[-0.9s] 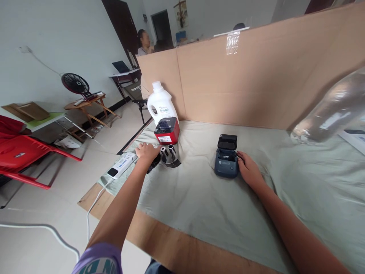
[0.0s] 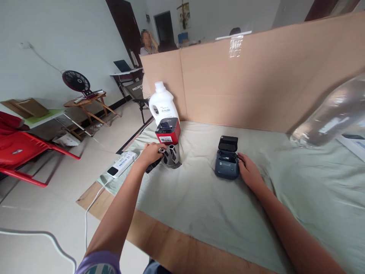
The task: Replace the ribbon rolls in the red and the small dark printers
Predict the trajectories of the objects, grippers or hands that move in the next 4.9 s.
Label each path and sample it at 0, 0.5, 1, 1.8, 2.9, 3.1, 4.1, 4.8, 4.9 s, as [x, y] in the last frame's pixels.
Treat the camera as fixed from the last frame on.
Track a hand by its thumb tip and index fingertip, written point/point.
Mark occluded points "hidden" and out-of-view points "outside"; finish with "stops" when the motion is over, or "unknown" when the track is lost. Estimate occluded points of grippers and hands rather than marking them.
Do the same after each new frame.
black ribbon roll: [164, 154] [177, 154] [219, 150] [224, 157] hidden hidden hidden hidden hidden
left hand: [160, 154]/[167, 150] [182, 155]/[183, 143] [222, 151]/[217, 144] [226, 172]/[227, 171] [228, 178]/[234, 179] [228, 178]/[233, 178] [212, 165]/[222, 157] [213, 176]/[218, 159] [216, 179]/[218, 159]
right hand: [239, 160]/[235, 154] [239, 159]/[235, 151] [224, 152]/[220, 151] [233, 157]/[229, 155] [227, 158]/[229, 152] [228, 157]/[229, 151] [230, 160]/[232, 150] [241, 167]/[235, 158] [239, 169]/[235, 159]

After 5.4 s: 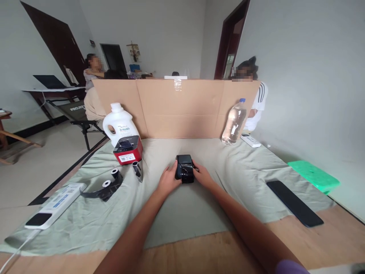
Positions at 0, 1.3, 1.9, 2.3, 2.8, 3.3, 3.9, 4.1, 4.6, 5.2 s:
small dark printer: [185, 168] [241, 151] stops
red and black printer: [128, 150] [128, 150] [128, 150] [133, 142] [186, 157] [186, 160] stops
left hand: [181, 178]/[179, 158] [221, 171]/[221, 159] [119, 148]/[120, 148] unknown
right hand: [193, 166]/[191, 158] [258, 149]/[261, 147] [155, 153]/[155, 146] [131, 152]/[140, 136] [187, 166]/[195, 151] [226, 147]/[223, 145] [239, 151]/[240, 148] [240, 150]/[240, 147] [197, 170]/[195, 154] [188, 172]/[195, 153]

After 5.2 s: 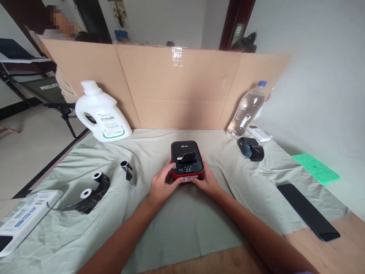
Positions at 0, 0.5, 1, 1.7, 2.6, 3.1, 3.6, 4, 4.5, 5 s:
black ribbon roll: [127, 168] [127, 168] [127, 168] [127, 168] [127, 168] [127, 168] [121, 173] [126, 166] [159, 151] [187, 153]
black ribbon roll: hidden [185, 155] [185, 153] [184, 154] [107, 160] [113, 167] stops
left hand: [181, 177]/[175, 165] [179, 176]/[175, 164] [179, 176]/[176, 163] [180, 178]/[176, 163] [176, 176]/[175, 161] [175, 177]/[176, 161] [177, 180]/[173, 161] [176, 181]/[174, 163] [179, 178]/[176, 162] [177, 159]/[179, 150]
right hand: [190, 178]/[199, 153] [193, 175]/[199, 154] [194, 147]/[187, 148] [182, 159]/[182, 159] [106, 166]/[104, 161] [107, 171]/[111, 168] [121, 166]/[123, 164] [130, 168]/[130, 164] [160, 157]/[160, 146] [194, 153]/[184, 148]

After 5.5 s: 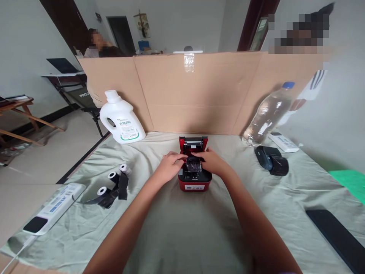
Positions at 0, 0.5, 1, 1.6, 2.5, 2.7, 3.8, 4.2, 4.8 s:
red and black printer: [194, 172] [194, 172] [196, 170] [195, 168] [194, 170] [172, 160] [129, 146] [131, 148] [131, 148]
left hand: [181, 160]/[188, 157] [181, 164]/[192, 162] [192, 172]/[196, 176] [181, 161]/[187, 146] [180, 170]/[182, 157] [159, 161]/[163, 151] [121, 146]/[124, 145] [123, 150]/[122, 140] [193, 227]/[200, 206]
right hand: [200, 160]/[190, 154] [200, 164]/[190, 160] [205, 140]/[203, 136] [208, 162]/[210, 149] unknown

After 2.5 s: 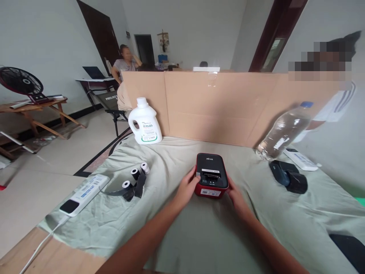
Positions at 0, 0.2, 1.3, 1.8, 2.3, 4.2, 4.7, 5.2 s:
small dark printer: [286, 175] [286, 175] [286, 175] [286, 175] hidden [207, 172] stops
red and black printer: [211, 175] [191, 163] [151, 146] stops
left hand: [199, 173]/[200, 162] [180, 162]/[183, 154] [144, 145]/[146, 145] [150, 149]/[150, 140] [208, 231]/[215, 212] unknown

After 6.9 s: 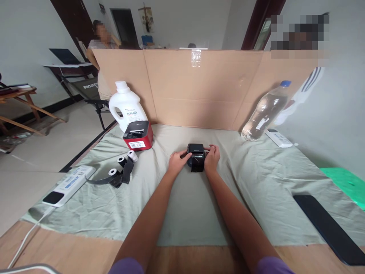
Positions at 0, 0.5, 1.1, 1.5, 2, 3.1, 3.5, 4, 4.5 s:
black ribbon roll: hidden [196, 151] [196, 150] [194, 148] [148, 148] [146, 154] stops
black ribbon roll: [123, 162] [123, 162] [123, 162] [123, 162] [123, 162] [160, 138] [192, 141] [190, 146] [196, 150]
left hand: [189, 154]/[190, 150] [190, 154]/[190, 150] [188, 152]/[189, 151] [181, 148]/[188, 151] [184, 151]/[189, 152] [178, 146]/[184, 144] [192, 142]/[194, 139] [186, 139]/[195, 144] unknown
right hand: [213, 147]/[209, 145] [207, 144]/[204, 143] [198, 150]/[197, 150] [198, 149]/[198, 145] [144, 150]/[144, 148] [157, 139]/[164, 141] [192, 145]/[192, 142] [196, 147]/[192, 146] [201, 149]/[197, 143]

